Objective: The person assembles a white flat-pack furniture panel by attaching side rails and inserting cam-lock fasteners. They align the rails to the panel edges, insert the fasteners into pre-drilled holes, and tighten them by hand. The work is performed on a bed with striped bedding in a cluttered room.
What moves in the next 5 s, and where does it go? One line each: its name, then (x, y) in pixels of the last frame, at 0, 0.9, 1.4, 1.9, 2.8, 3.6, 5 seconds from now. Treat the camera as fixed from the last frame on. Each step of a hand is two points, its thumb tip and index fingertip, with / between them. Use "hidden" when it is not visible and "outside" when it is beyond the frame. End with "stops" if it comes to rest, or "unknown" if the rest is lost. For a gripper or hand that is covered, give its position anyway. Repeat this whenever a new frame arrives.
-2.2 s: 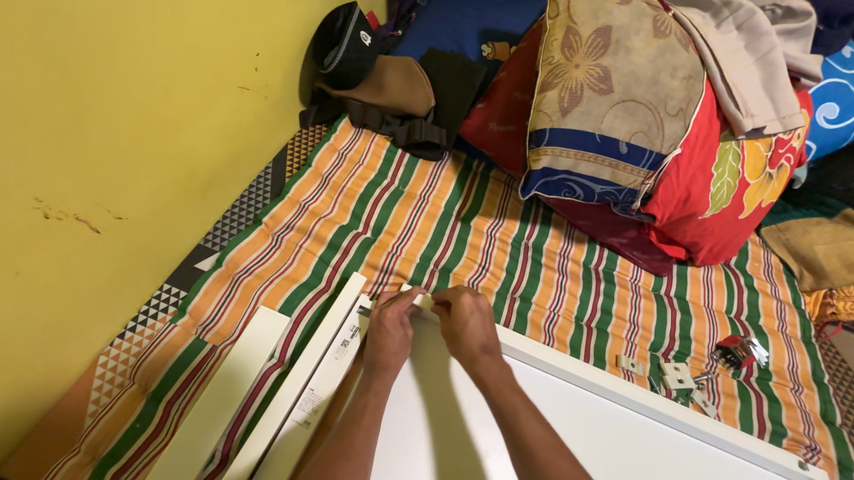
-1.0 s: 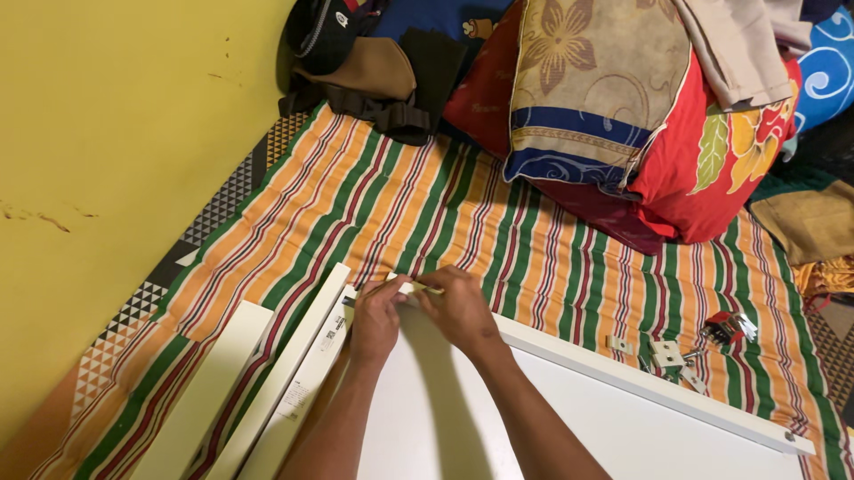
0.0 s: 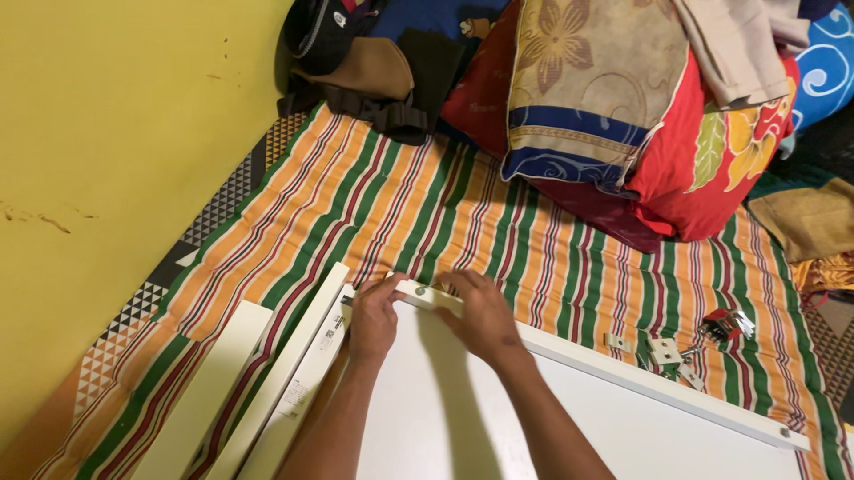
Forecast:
white metal rail: (591, 363) (593, 377) (592, 432) (566, 355) (568, 358) (579, 354) (564, 344)
small metal screw: (785, 432) hidden hidden (389, 348) (416, 293) (412, 286) (412, 278)
small metal screw: (420, 289) (595, 201) outside outside (852, 464) (711, 397) (711, 397)
left hand: (384, 303)/(404, 274) outside/(578, 436) (536, 445)/(539, 411) (511, 359)/(530, 336) (509, 334)/(513, 300) (383, 293)/(395, 271) (384, 286)/(399, 261)
right hand: (437, 315)/(441, 283) (582, 375)/(598, 382) (672, 399)/(678, 432) (614, 383)/(632, 342) (599, 385)/(605, 364) (425, 278)/(427, 274) (415, 279)/(421, 274)

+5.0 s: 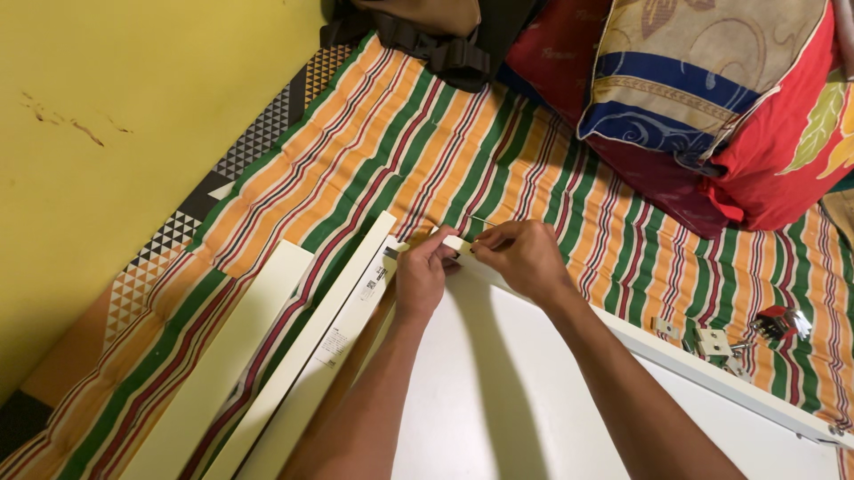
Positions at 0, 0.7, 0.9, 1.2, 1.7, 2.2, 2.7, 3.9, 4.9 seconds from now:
small metal screw: (474, 248) (474, 247) (474, 247) (472, 244) (471, 243) hidden hidden (471, 250) (482, 266)
small metal screw: (834, 429) (834, 429) (834, 429) (834, 429) (834, 429) (834, 429) (834, 429) (823, 396) (853, 405)
left hand: (437, 252)/(457, 228) (437, 251)/(453, 225) (437, 252)/(458, 227) (437, 252)/(458, 228) (436, 250)/(457, 229) (439, 248)/(455, 226) (439, 249)/(455, 229) (443, 249)/(438, 242) (456, 271)/(449, 271)
right hand: (478, 249)/(483, 245) (479, 254)/(478, 244) (478, 254)/(475, 241) (475, 251)/(476, 244) (476, 249)/(475, 243) (476, 251)/(474, 246) (474, 246)/(477, 239) (477, 256)/(473, 247) (485, 266)/(486, 261)

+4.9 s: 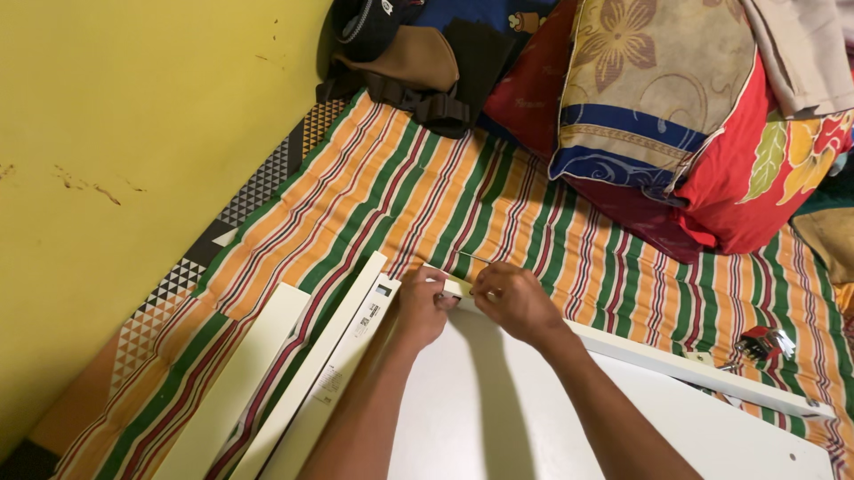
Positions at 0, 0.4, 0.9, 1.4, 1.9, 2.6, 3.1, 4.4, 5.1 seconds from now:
white metal rail: (634, 352) (635, 358) (631, 362) (625, 363) (656, 420) outside outside outside (632, 358)
small metal screw: (472, 293) (473, 298) (472, 306) (481, 322) (504, 372) outside outside (521, 414) (457, 279)
small metal screw: (814, 403) (814, 409) (805, 415) (808, 410) outside hidden hidden hidden (846, 442)
left hand: (450, 299)/(443, 300) (446, 305)/(450, 303) (443, 309)/(453, 304) (450, 321)/(441, 302) (478, 382)/(470, 353) outside outside (475, 410)/(485, 387) (433, 285)/(439, 273)
right hand: (475, 294)/(476, 289) (476, 298)/(479, 295) (480, 306)/(482, 306) (487, 324)/(485, 324) (507, 378)/(509, 366) outside outside (558, 479)/(539, 426) (600, 352)/(586, 329)

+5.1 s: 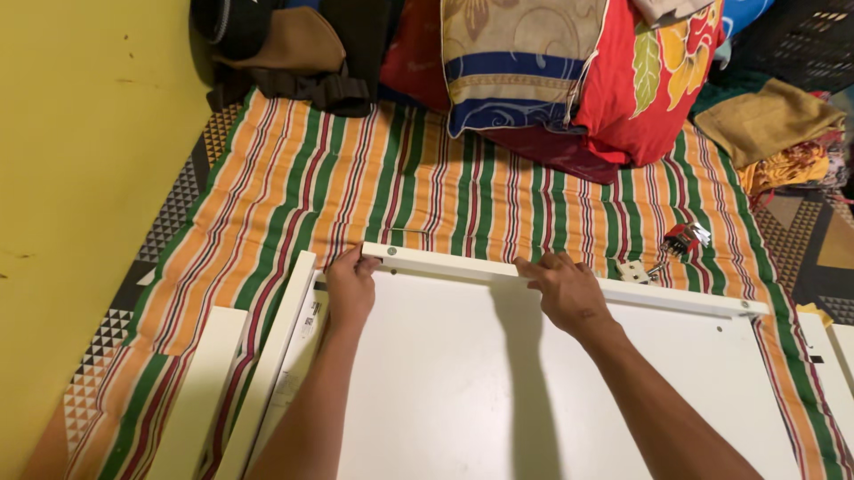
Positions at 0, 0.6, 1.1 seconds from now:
small metal screw: (745, 304) (745, 327) (745, 327)
right hand: (535, 282)/(520, 264) (538, 294)/(523, 277) (440, 244)/(440, 243)

